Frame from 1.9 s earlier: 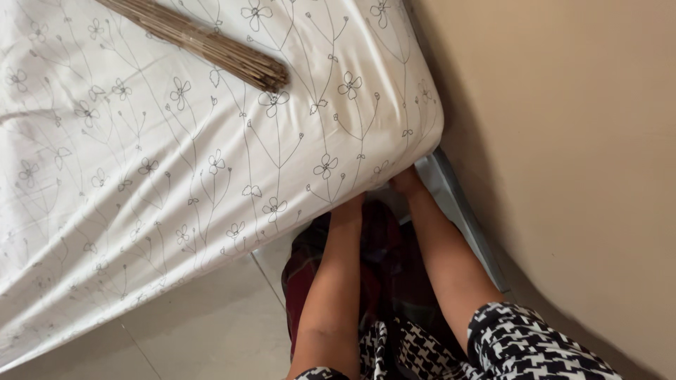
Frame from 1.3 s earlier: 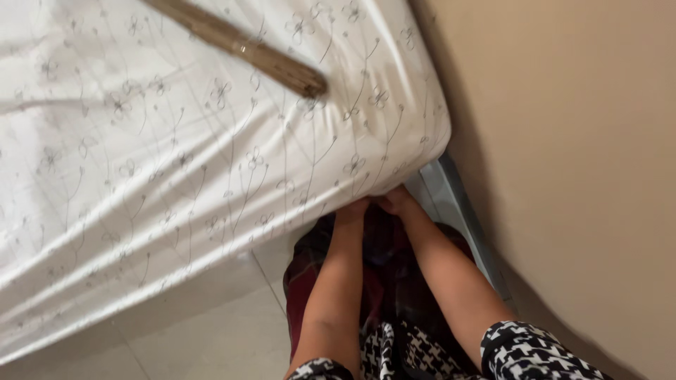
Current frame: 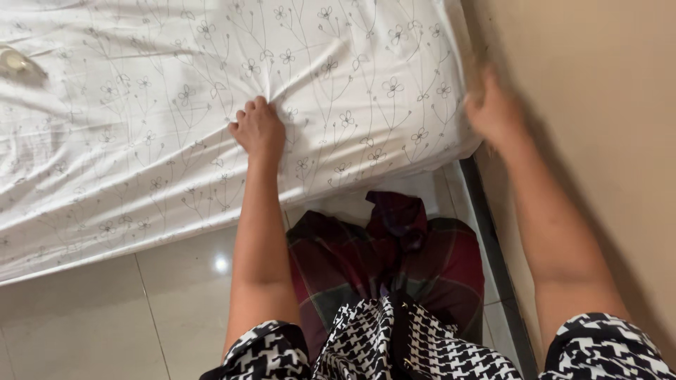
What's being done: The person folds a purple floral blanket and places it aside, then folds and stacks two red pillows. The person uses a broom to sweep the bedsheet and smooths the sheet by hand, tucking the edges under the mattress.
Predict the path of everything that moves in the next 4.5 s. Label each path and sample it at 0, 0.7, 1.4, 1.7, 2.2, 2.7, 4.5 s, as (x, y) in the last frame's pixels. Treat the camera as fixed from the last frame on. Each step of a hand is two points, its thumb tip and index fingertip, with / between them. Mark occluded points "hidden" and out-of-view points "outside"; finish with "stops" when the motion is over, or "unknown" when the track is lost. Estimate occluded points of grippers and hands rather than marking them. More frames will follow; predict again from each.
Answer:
brown stick broom: (467, 37) (295, 78) (293, 93) (315, 90) (403, 71) (362, 93) (397, 85)
white floral bedsheet: (227, 111) (208, 108) (198, 126) (195, 132) (198, 133) (190, 135) (247, 123)
left hand: (268, 106)/(265, 108) (257, 126)/(255, 128) (274, 184)/(257, 179) (284, 202)/(280, 198) (224, 171)/(202, 171) (209, 191)/(202, 200) (304, 199)/(304, 186)
right hand: (466, 97)/(490, 60) (403, 184)/(396, 147) (383, 184)/(383, 144) (397, 184)/(392, 146) (404, 133)/(420, 89) (386, 162)/(397, 124) (427, 147)/(434, 103)

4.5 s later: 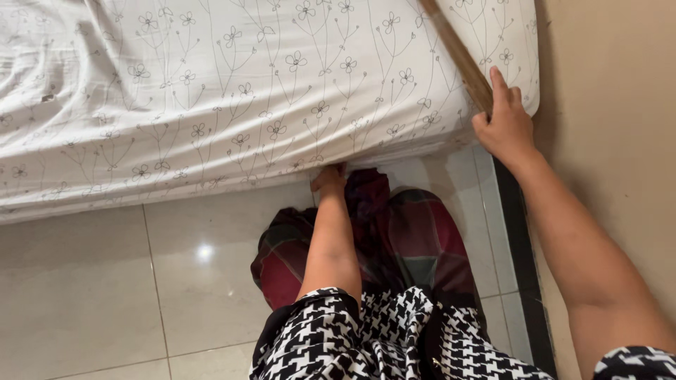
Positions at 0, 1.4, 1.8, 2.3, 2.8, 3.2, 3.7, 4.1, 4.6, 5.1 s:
brown stick broom: (454, 47) outside outside outside outside outside outside outside (289, 81) (253, 88)
white floral bedsheet: (264, 95) (231, 72) (231, 72) (231, 72) (231, 72) (231, 72) (231, 72) (200, 89) (199, 96) (218, 94)
left hand: (323, 175)/(323, 161) (223, 56)/(195, 41) outside outside (197, 5)/outside (184, 40)/(157, 25) (193, 54)/(164, 28) (143, 112)/(123, 99) (146, 170)/(139, 168) (181, 188)/(188, 180)
right hand: (479, 115)/(492, 69) (397, 17)/outside (361, 64)/(355, 30) (336, 37)/(355, 10) (355, 3)/outside outside (210, 30)/(203, 2) (268, 61)/(279, 33) (289, 145)/(305, 115) (293, 161)/(292, 127)

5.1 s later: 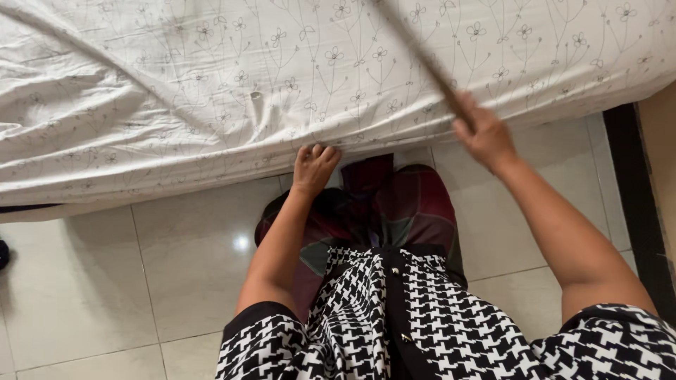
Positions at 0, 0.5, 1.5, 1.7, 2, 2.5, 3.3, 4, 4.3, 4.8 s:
brown stick broom: (425, 61) (307, 110) (377, 22) (136, 135) (240, 29) (118, 68) outside outside outside outside
white floral bedsheet: (317, 79) (313, 82) (295, 74) (295, 74) (283, 82) stops
left hand: (329, 160)/(337, 153) (339, 174)/(337, 171) (191, 167)/(192, 173) (185, 167)/(185, 174) (168, 120)/(151, 109) (180, 122)/(138, 114) (109, 113)/(72, 102) (97, 121)/(59, 114) (101, 121)/(63, 112) (106, 123)/(61, 111)
right hand: (456, 127)/(461, 95) (417, 169)/(408, 140) (356, 86)/(365, 49) (273, 186)/(248, 156) (287, 101)/(280, 57) (272, 131)/(255, 99) (255, 81)/(261, 42) (151, 112)/(112, 94) outside (60, 136)/(16, 111)

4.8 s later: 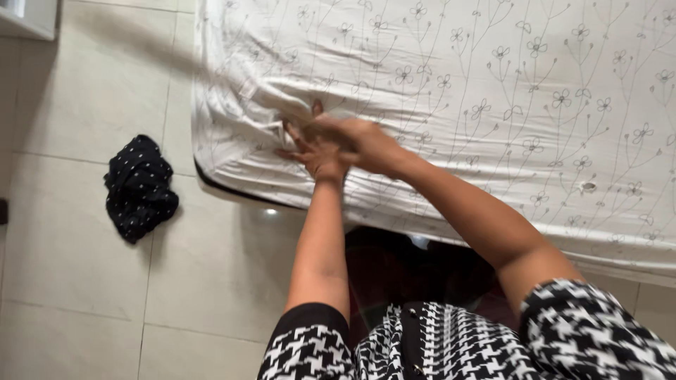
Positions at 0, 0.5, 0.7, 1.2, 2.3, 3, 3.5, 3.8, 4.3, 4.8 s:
brown stick broom: (241, 90) (295, 163) (444, 116) (455, 90) (290, 184) (318, 139) (299, 163) stops
white floral bedsheet: (438, 118) (440, 129) (436, 127) (437, 123) (424, 122) (426, 123) (422, 135) (419, 131) (426, 131) (425, 130)
left hand: (350, 130)/(316, 104) (212, 124)/(191, 130) (230, 126)/(203, 126) (240, 129)/(198, 120) (166, 116)/(203, 117) (194, 145)/(204, 161) (193, 147)/(209, 159) (187, 148)/(209, 155) (201, 152)/(219, 161) (200, 145)/(224, 161)
right hand: (346, 148)/(320, 112) (401, 241)/(388, 205) (440, 189)/(452, 149) (463, 156)/(473, 116) (359, 245)/(355, 204) (345, 195)/(359, 157) (329, 227)/(331, 224) (336, 205)/(335, 205) (325, 205)/(322, 209) (305, 223)/(312, 211)

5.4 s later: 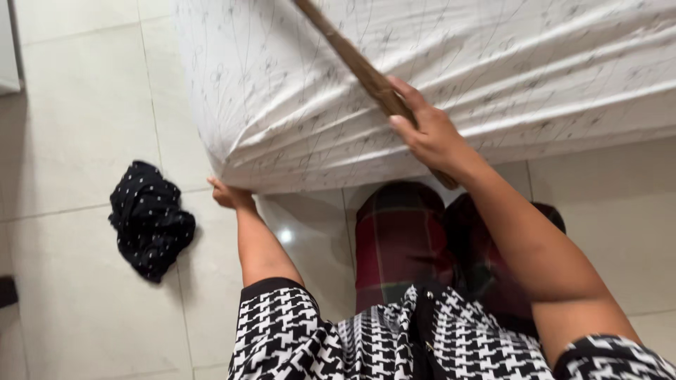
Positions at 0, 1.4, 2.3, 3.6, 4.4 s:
brown stick broom: (359, 65) (629, 113) (627, 116) outside outside
white floral bedsheet: (417, 79) (389, 74) (362, 70) (354, 69) (371, 80)
left hand: (207, 178)/(230, 178) (453, 167)/(453, 173) (448, 157)/(446, 171) (446, 150)/(456, 148) (393, 164)/(396, 164)
right hand: (399, 122)/(398, 79) (593, 134)/(604, 118) (590, 167)/(601, 150) (626, 198)/(630, 197) outside

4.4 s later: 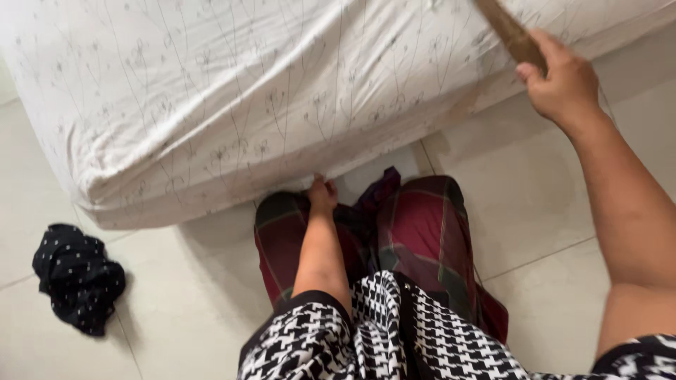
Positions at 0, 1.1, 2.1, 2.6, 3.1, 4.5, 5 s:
brown stick broom: (509, 32) (477, 34) outside outside outside (144, 51) (217, 24)
white floral bedsheet: (280, 90) (350, 26) stops
left hand: (314, 164)/(318, 164) (301, 38)/(285, 10) (292, 16)/outside outside (269, 27)/(238, 2) (259, 67)/(221, 46) (193, 126)/(152, 117)
right hand: (509, 69)/(522, 36) (481, 68)/(480, 60) (528, 8)/outside outside outside (294, 93)/(259, 61) (321, 117)/(299, 79)

